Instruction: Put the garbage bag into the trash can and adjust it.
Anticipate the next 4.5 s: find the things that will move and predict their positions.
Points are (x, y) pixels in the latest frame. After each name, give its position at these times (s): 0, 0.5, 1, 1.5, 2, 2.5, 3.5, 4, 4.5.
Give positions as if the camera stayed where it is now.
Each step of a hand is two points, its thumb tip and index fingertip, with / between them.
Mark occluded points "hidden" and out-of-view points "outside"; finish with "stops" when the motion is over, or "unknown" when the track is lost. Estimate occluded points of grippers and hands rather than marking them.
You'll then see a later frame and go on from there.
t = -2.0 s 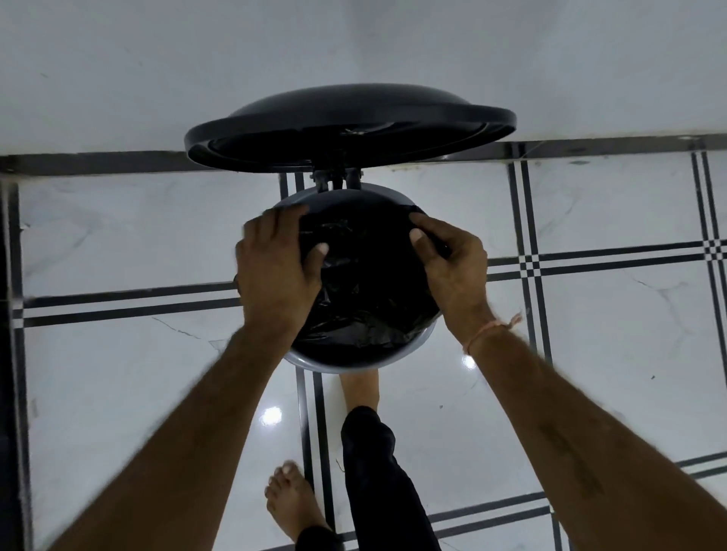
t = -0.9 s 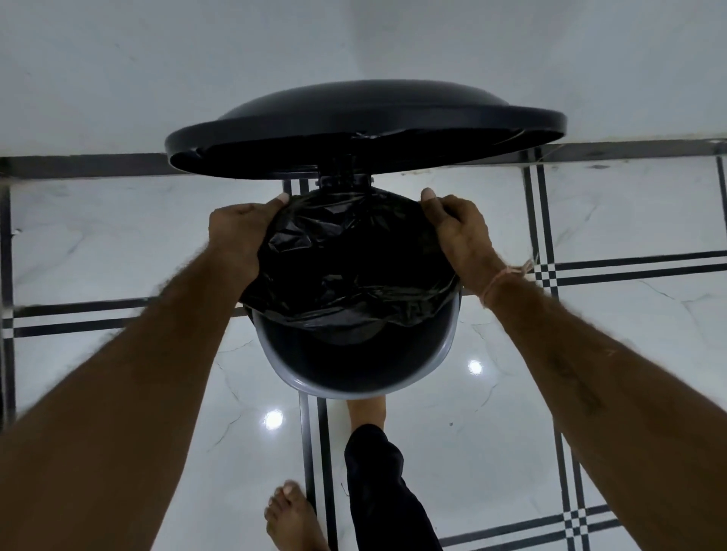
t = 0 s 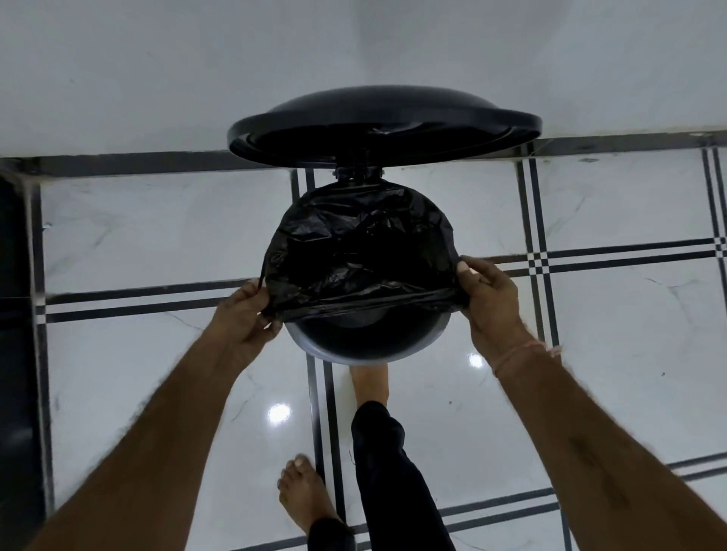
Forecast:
black garbage bag: (360, 250) (359, 259) (354, 252) (356, 263) (356, 273) (364, 277) (364, 268) stops
left hand: (273, 290)/(268, 288) (269, 293)/(279, 312) (264, 302)/(279, 314) (261, 312)/(284, 322) (294, 327)/(301, 335) (311, 335)/(316, 332) (291, 323)/(307, 326) (293, 322)/(312, 322) (306, 338)/(324, 340)
right hand: (457, 268)/(456, 265) (457, 280)/(454, 292) (435, 264)/(431, 266) (431, 299)/(408, 304) (406, 337)/(379, 347) (432, 347)/(394, 352) (443, 312)/(436, 316) (451, 281)/(429, 283) (439, 323)/(412, 325)

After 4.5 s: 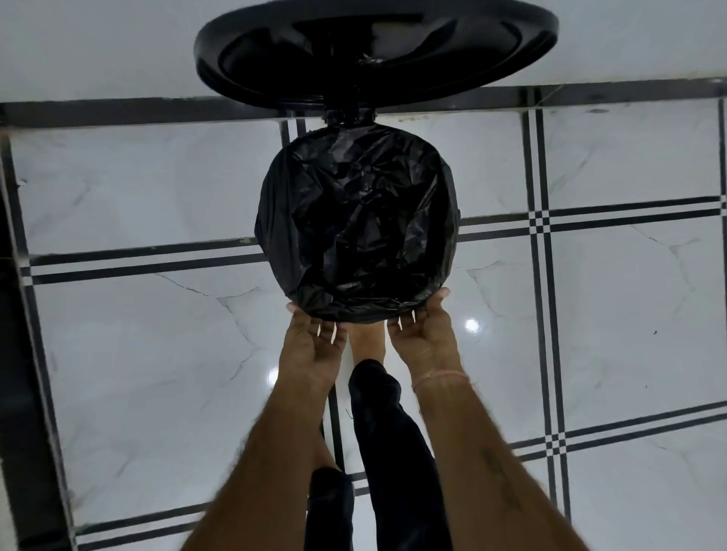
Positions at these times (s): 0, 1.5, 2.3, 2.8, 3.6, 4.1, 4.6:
left hand: (300, 294)/(320, 295) (279, 161)/(282, 172) (271, 177)/(285, 178) (270, 175)/(285, 179) (273, 176)/(289, 182) (273, 176)/(286, 178) (271, 174)/(284, 176)
right hand: (437, 277)/(410, 280) (418, 126)/(421, 139) (325, 215)/(331, 215) (298, 237)/(299, 230) (328, 189)/(343, 184) (305, 256)/(314, 246) (310, 179)/(311, 159)

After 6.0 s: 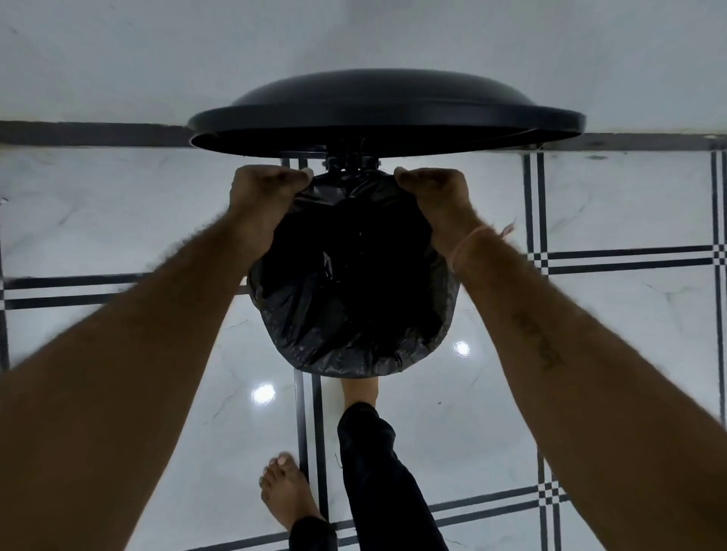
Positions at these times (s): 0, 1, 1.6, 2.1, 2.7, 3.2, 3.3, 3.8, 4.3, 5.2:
left hand: (316, 170)/(311, 184) (277, 197)/(287, 213) (260, 236)/(275, 252) (268, 249)/(272, 259) (260, 247)/(275, 265) (255, 288)/(275, 299) (254, 289)/(276, 294) (261, 312)/(282, 310) (271, 325)/(286, 325) (324, 353)/(328, 348)
right hand: (392, 174)/(394, 186) (403, 171)/(413, 197) (415, 178)/(419, 204) (418, 179)/(416, 204) (414, 175)/(420, 207) (419, 178)/(421, 206) (418, 178)/(418, 205) (416, 180)/(421, 217) (448, 300)/(434, 303) (416, 336)/(403, 330)

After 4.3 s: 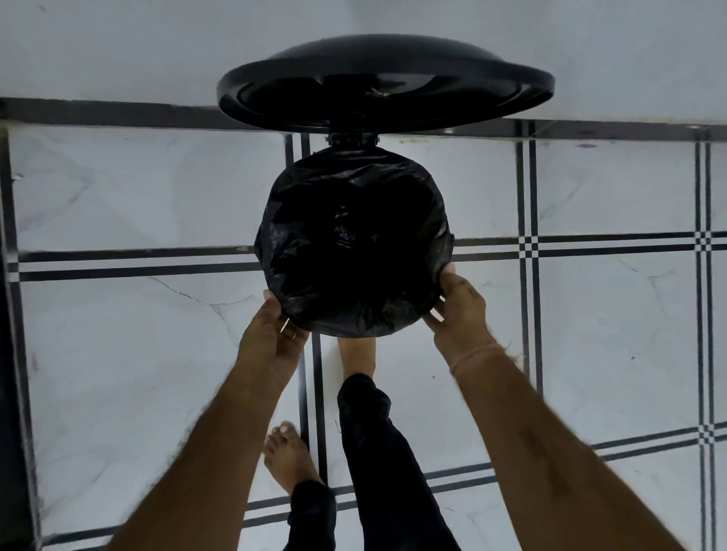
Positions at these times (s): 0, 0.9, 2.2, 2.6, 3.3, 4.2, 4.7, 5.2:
left hand: (278, 288)/(292, 288) (327, 317)/(330, 312) (267, 260)/(285, 260) (258, 269)/(286, 270) (322, 330)/(339, 323) (309, 318)/(330, 312) (271, 283)/(297, 286) (274, 282)/(297, 284)
right hand: (442, 268)/(429, 272) (412, 303)/(400, 298) (444, 255)/(425, 257) (446, 271)/(425, 271) (402, 319)/(378, 319) (405, 305)/(386, 304) (443, 281)/(419, 287) (274, 224)/(271, 242)

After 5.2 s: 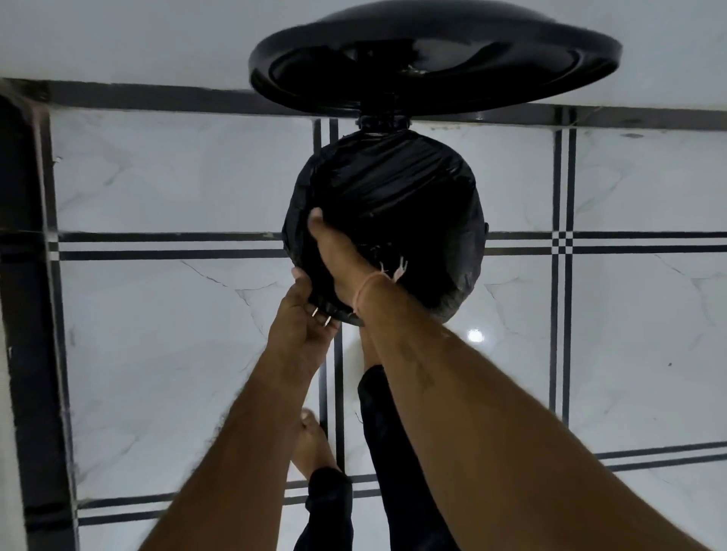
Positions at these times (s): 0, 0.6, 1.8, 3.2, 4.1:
black garbage bag: (384, 227) (383, 228) (387, 229) (417, 246) hidden
black trash can lid: (434, 59) (434, 59) (434, 59) (421, 117) (389, 236)
left hand: (304, 268)/(326, 270) (304, 264)/(328, 267) (303, 265)/(325, 269) (341, 67)/(314, 106) (366, 298)/(301, 251)
right hand: (307, 208)/(301, 227) (382, 180)/(385, 173) (420, 299)/(433, 276) (547, 59)/(525, 113) (424, 284)/(485, 241)

